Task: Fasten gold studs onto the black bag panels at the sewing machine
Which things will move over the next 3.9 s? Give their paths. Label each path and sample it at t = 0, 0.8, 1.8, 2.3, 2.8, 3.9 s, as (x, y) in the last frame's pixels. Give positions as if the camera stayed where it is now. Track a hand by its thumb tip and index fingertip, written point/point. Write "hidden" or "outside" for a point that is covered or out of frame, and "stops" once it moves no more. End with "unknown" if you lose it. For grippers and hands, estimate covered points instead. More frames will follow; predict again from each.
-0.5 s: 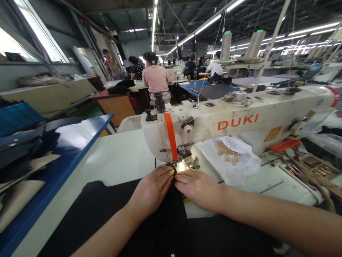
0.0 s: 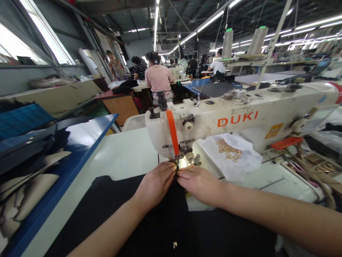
black bag panel: (134, 223) (135, 219) (135, 217) (136, 211) (134, 217) outside
left hand: (175, 173)/(179, 170) (174, 174)/(178, 169) (173, 174)/(178, 169) (173, 173)/(177, 166) (174, 172)/(177, 166) (168, 188)/(171, 184)
right hand: (181, 185)/(181, 185) (180, 183)/(181, 184) (181, 185)/(181, 184) (181, 183)/(180, 182) (181, 182)/(180, 181) (175, 215)/(171, 207)

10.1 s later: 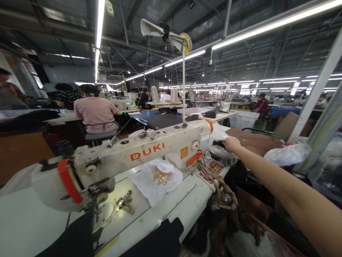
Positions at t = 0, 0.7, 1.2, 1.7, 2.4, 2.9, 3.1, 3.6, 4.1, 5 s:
black bag panel: (72, 241) outside hidden outside stops
short black strap tab: hidden (170, 191) outside outside outside outside outside outside outside (62, 255)
small gold ring fitting: hidden hidden hidden hidden hidden hidden hidden (151, 181) (116, 220) (62, 251)
right hand: (221, 144)/(223, 143) (175, 189)/(178, 191) outside outside (151, 182)/(150, 185) unknown

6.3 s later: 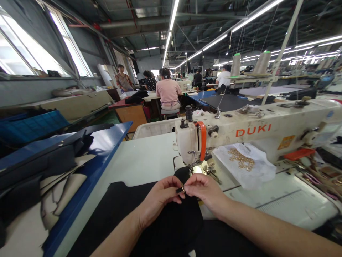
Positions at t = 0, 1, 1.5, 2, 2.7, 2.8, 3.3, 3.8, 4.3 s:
left hand: (185, 190)/(182, 189) (184, 194)/(179, 193) (185, 194)/(181, 190) (188, 191)/(187, 190) (188, 193)/(187, 194) (188, 194)/(187, 194) (180, 196)/(183, 198) (185, 193)/(186, 196) (185, 192)/(185, 197)
right hand: (182, 188)/(187, 188) (186, 189)/(188, 193) (185, 191)/(190, 193) (186, 189)/(190, 191) (186, 193)/(188, 189) (186, 192)/(189, 192) (186, 193)/(187, 195) (187, 192)/(188, 192) (188, 193)/(186, 191)

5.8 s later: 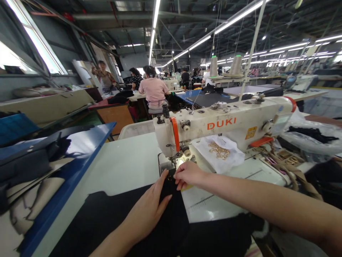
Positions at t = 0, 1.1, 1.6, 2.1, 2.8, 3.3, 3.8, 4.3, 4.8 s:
black bag panel: (131, 225) (132, 225) (132, 224) (130, 223) (129, 222) (131, 219) (132, 215) (132, 217) (132, 221)
left hand: (169, 196)/(168, 172) (172, 179)/(174, 182) (173, 179)/(174, 183) (173, 179)/(175, 182) (173, 179)/(174, 183) (175, 179)/(176, 181) stops
right hand: (175, 179)/(175, 179) (177, 175)/(176, 182) (180, 180)/(179, 183) (182, 195)/(179, 194) (183, 209)/(176, 205) (181, 213)/(175, 206) (180, 211)/(175, 205) (180, 212)/(174, 204) (180, 203)/(174, 192)

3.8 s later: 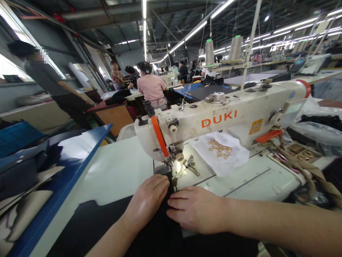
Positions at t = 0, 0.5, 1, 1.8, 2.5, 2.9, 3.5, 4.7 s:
black bag panel: (122, 231) (122, 233) (120, 239) (129, 216) (131, 210) (129, 215) (128, 220) (130, 213)
short black strap tab: (171, 184) (170, 184) (168, 184) (170, 173) stops
left hand: (167, 186)/(172, 186) (167, 186)/(171, 185) (168, 186)/(172, 187) (170, 175)/(172, 175) (169, 172)/(172, 172) (170, 172)/(172, 173) (167, 175)/(172, 172) (168, 174)/(172, 170)
right hand: (175, 225)/(170, 217) (176, 226)/(169, 215) (175, 214)/(169, 201) (174, 189)/(174, 188) (173, 186)/(174, 186) (175, 187)/(173, 186) (177, 194)/(170, 190) (175, 190)/(172, 187)

